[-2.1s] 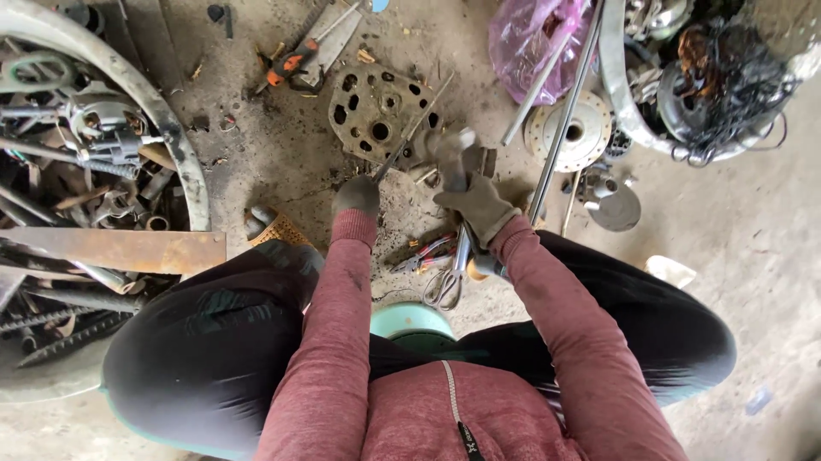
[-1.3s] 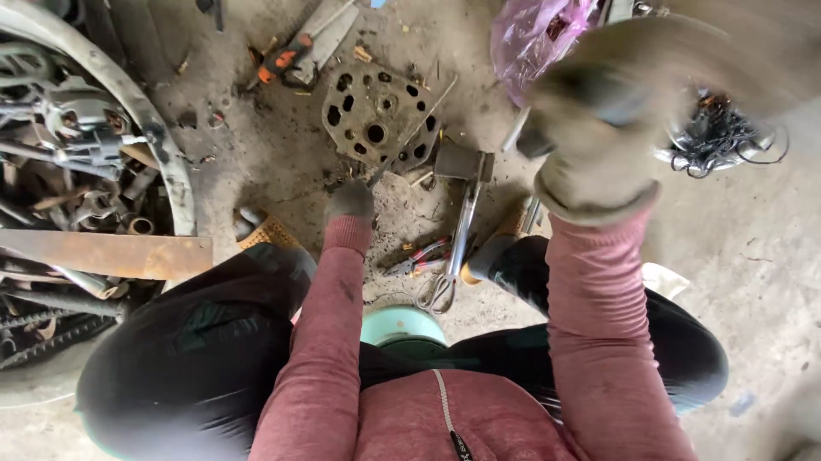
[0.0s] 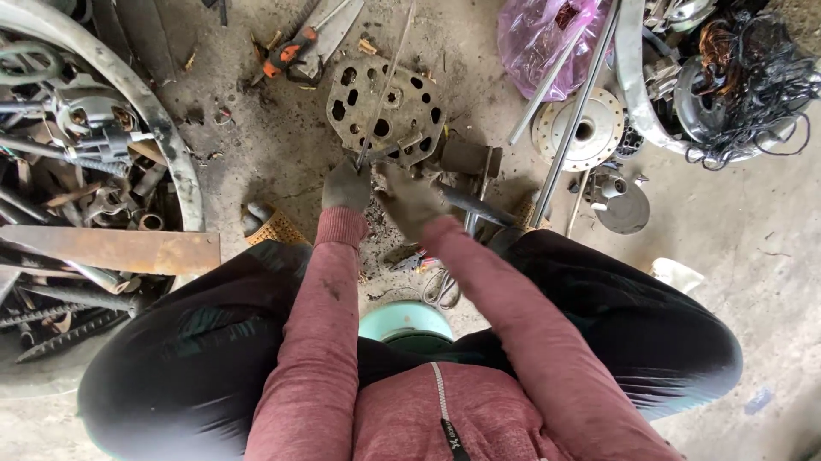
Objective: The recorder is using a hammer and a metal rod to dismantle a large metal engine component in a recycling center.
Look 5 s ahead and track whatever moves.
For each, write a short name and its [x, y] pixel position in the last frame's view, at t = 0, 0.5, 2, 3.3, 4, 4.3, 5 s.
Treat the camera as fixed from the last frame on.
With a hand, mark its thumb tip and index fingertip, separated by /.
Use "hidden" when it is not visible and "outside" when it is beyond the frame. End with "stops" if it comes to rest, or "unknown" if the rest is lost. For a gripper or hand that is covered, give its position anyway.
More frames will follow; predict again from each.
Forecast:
long flat steel blade: [387, 82] [412, 102] [413, 117] stops
short metal rod with sleeve: [391, 149] [410, 146] [397, 149] stops
left hand: [367, 164]/[357, 178] [376, 174]/[361, 185] [375, 180]/[362, 187] [374, 182]/[362, 190] [374, 184]/[361, 192] [374, 182]/[363, 190] [370, 185]/[360, 196]
right hand: [388, 190]/[385, 173] [383, 171]/[388, 164] [475, 169]/[478, 162] [473, 174]/[477, 166] [473, 173]/[476, 165] [472, 173]/[476, 165] [457, 199]/[468, 186]

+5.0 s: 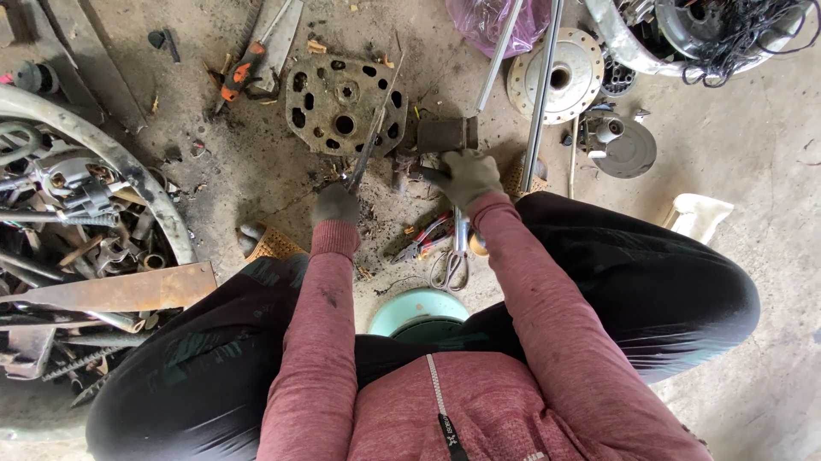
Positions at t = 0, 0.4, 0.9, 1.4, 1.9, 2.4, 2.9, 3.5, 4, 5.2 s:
long flat steel blade: [380, 115] [376, 103] [368, 102] [339, 94] [353, 97] [371, 108] [374, 107] [380, 112] [384, 113] [383, 120]
black-handled hammer: [434, 175] [432, 173] [438, 182] [452, 191] stops
short metal rod with sleeve: [367, 146] [367, 146] [367, 146] [375, 151] [390, 152] [389, 147] [379, 147] [379, 150] stops
left hand: [353, 188]/[347, 200] [339, 198]/[339, 207] [356, 184]/[347, 196] [343, 176]/[340, 194] [352, 180]/[344, 195] [358, 185]/[345, 197] [357, 186]/[345, 197] [360, 189]/[348, 199] [355, 190]/[351, 200] [337, 197]/[339, 206]
right hand: [439, 185]/[449, 169] [452, 180]/[448, 170] [446, 194]/[453, 181] [356, 169]/[378, 172] [369, 173]/[366, 171] [379, 163]/[365, 180] [365, 176]/[358, 176] [365, 182]/[358, 186] [367, 189]/[353, 178] [376, 189]/[362, 178]

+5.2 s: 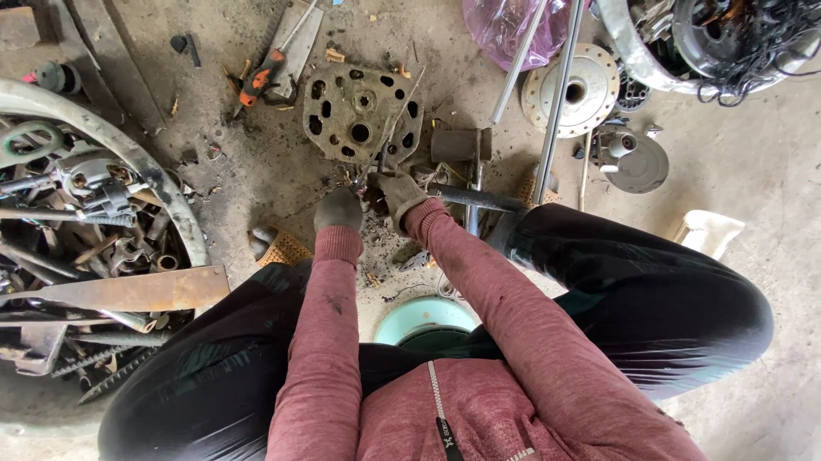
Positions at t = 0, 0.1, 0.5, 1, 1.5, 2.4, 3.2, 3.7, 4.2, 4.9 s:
long flat steel blade: [395, 123] [394, 123] [392, 120] [390, 120] [391, 123] [391, 121] [398, 120] [396, 126] [394, 121] [356, 104]
black-handled hammer: [462, 196] [462, 196] [462, 196] [462, 196] [462, 196] [462, 196] [446, 187] [418, 143] [652, 89] [482, 120]
left hand: [347, 198]/[348, 206] [344, 197]/[347, 207] [351, 199]/[348, 209] [353, 200]/[353, 206] [346, 201]/[348, 209] [350, 199]/[352, 207] [360, 200]/[358, 204] [359, 198]/[361, 201] [356, 200]/[356, 201] [354, 170]/[347, 184]
right hand: [385, 191]/[372, 179] [388, 192]/[375, 183] [390, 193]/[379, 179] [392, 196]/[382, 184] [392, 191]/[382, 184] [407, 173]/[419, 168] [448, 217]/[458, 208] [420, 187]/[432, 173] [461, 92]/[455, 95] [490, 152]/[505, 144]

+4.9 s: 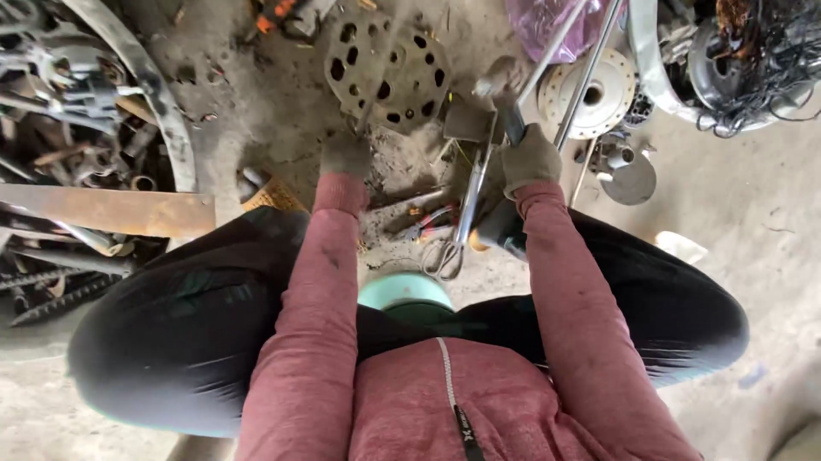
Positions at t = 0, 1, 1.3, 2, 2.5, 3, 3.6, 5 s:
long flat steel blade: [382, 67] [376, 53] [375, 60] [379, 54] [392, 68] [399, 74] stops
black-handled hammer: [509, 109] [483, 144] stops
short metal rod with sleeve: [408, 200] [434, 204] [431, 177] [421, 97] [409, 105] [413, 111] [421, 114] [411, 114]
left hand: [367, 135]/[356, 148] [370, 140]/[356, 155] [367, 145]/[353, 158] [369, 143]/[358, 155] [374, 149]/[358, 159] [376, 150]/[361, 162] stops
right hand: [510, 142]/[525, 138] [401, 204]/[387, 187] [402, 215]/[395, 207] [397, 146]/[410, 117] [391, 159]/[394, 134] [392, 162]/[394, 139] [402, 156]/[404, 153] [391, 159]/[407, 159]

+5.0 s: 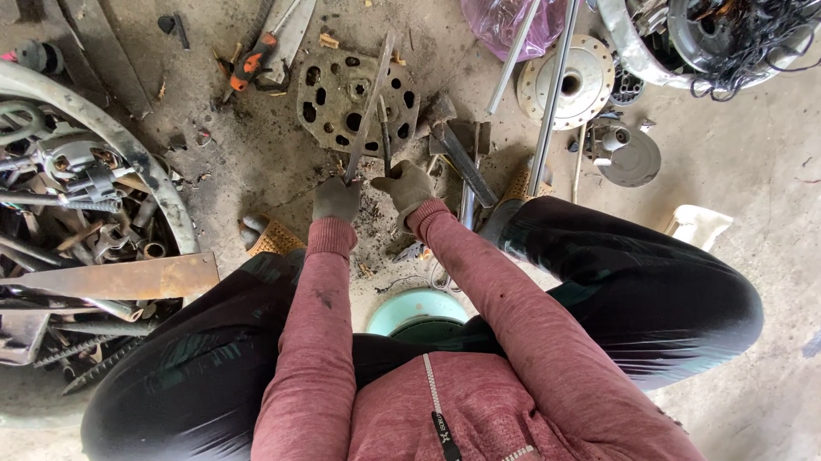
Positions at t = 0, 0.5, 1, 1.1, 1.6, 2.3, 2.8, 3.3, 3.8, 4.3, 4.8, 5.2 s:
long flat steel blade: [371, 102] [372, 102] [387, 105] [385, 105] [379, 101] [366, 106] [354, 79] [365, 103] stops
short metal rod with sleeve: [386, 136] [391, 138] [383, 139] [382, 139] [389, 136] [399, 138] [418, 110] [512, 179] [515, 211] [514, 211] [572, 279] [566, 287]
left hand: [359, 179]/[348, 194] [362, 179]/[348, 192] [363, 181]/[356, 199] [362, 183]/[355, 199] [355, 184]/[349, 194] [357, 178]/[351, 191] [342, 122]/[322, 127] [495, 133]/[496, 61] [494, 160]/[512, 104] [507, 180]/[502, 109] [592, 322]/[647, 266] [581, 337]/[637, 284]
right hand: [372, 184]/[389, 180] [375, 176]/[372, 175] [373, 178]/[364, 176] [374, 177]/[365, 174] [378, 182]/[375, 176] [395, 179]/[389, 173] [418, 176]/[403, 168] [535, 273]/[515, 249] [518, 280]/[546, 290] [521, 256]/[537, 239] [534, 227]/[538, 178] [515, 221]/[530, 173]

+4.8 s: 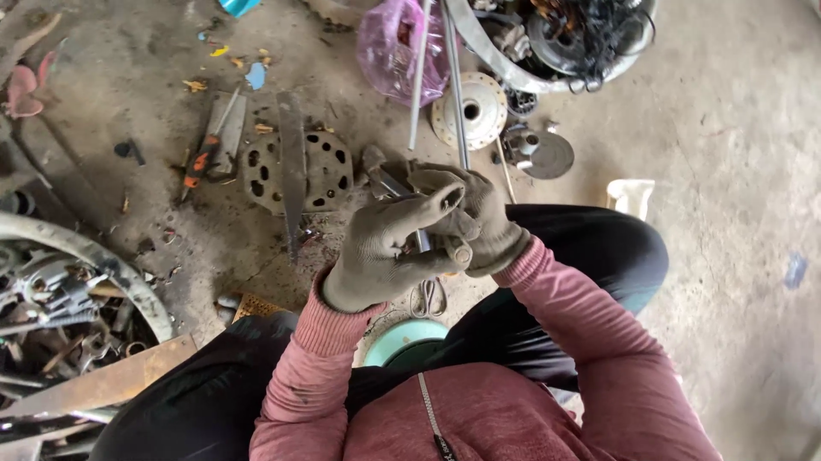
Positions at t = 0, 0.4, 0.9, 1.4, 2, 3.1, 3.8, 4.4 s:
short metal rod with sleeve: [454, 239] [460, 251] [452, 247] [430, 225] [412, 195] [402, 192] [339, 203] [332, 196]
left hand: [467, 262]/[451, 191] [470, 280]/[460, 210] [465, 275]/[460, 203] [434, 240]/[418, 192] [383, 191]/[370, 137] [383, 173]/[330, 107] [310, 251]/[298, 259] [315, 245]/[310, 243]
right hand: [428, 215]/[422, 179] [421, 219]/[419, 178] [423, 221]/[417, 179] [425, 209]/[418, 186] [417, 224]/[416, 200] [427, 235]/[432, 229] [343, 222]/[343, 227] [335, 228]/[336, 235]

